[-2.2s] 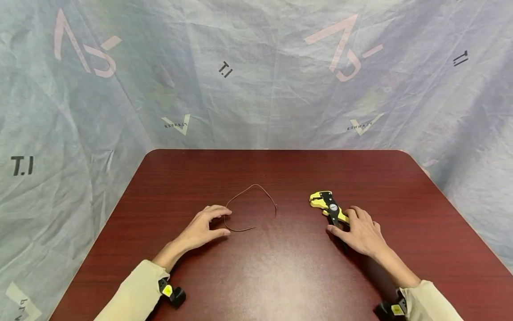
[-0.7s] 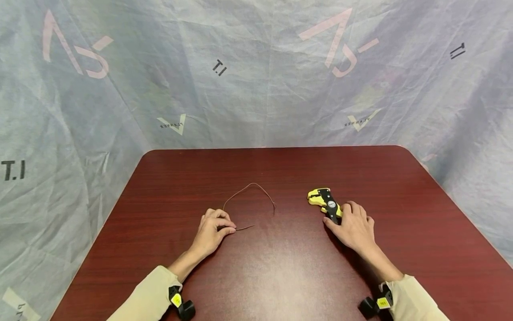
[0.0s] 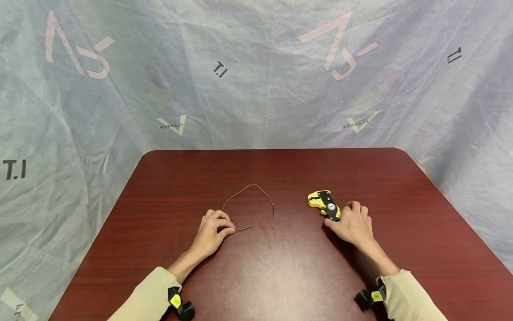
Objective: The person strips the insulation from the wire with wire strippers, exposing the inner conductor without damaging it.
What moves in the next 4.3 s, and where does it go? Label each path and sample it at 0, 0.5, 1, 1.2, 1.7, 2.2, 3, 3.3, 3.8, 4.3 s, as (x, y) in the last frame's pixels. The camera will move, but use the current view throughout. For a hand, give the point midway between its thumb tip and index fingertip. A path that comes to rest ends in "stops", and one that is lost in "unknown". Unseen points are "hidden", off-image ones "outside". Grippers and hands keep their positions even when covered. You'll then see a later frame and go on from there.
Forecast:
yellow and black wire stripper: (333, 211) (334, 213) (336, 215) (335, 216) (331, 216) (331, 216) (329, 217) (327, 216) (323, 209) (311, 208)
left hand: (236, 231) (236, 232) (238, 231) (237, 231) (238, 231) (237, 230) (236, 226) (234, 222) (231, 214) (231, 205)
right hand: (334, 222) (335, 227) (337, 223) (337, 221) (336, 220) (327, 216) (325, 219) (323, 219) (313, 222) (300, 224)

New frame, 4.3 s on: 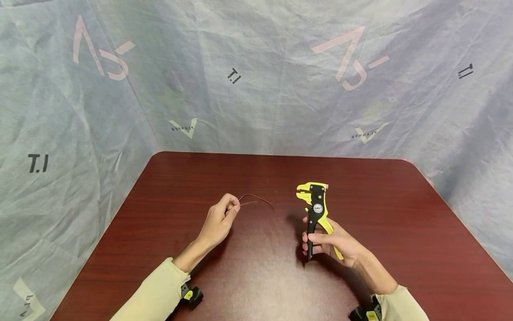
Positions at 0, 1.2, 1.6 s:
thin brown wire: (242, 196) (253, 203) (254, 207)
yellow and black wire stripper: (318, 215) (289, 212) (285, 216)
left hand: (239, 208) (247, 198) (250, 201)
right hand: (307, 231) (280, 231) (277, 237)

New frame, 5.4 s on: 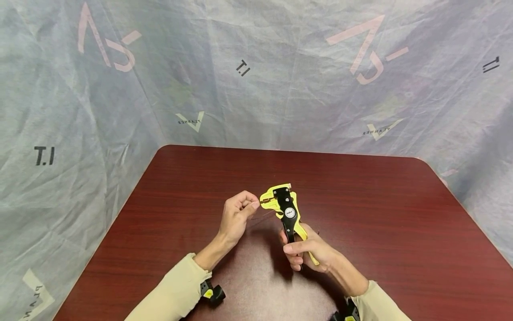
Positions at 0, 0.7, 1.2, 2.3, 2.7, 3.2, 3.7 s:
thin brown wire: (261, 221) (250, 214) (247, 207) (244, 202) (242, 203) (238, 195) (238, 191)
yellow and black wire stripper: (290, 219) (315, 210) (323, 209) (332, 219) (329, 222) (324, 225) (322, 225)
left hand: (259, 206) (238, 203) (232, 201) (231, 209) (237, 217) (240, 225) (242, 228)
right hand: (286, 248) (304, 235) (315, 235) (324, 239) (323, 239) stops

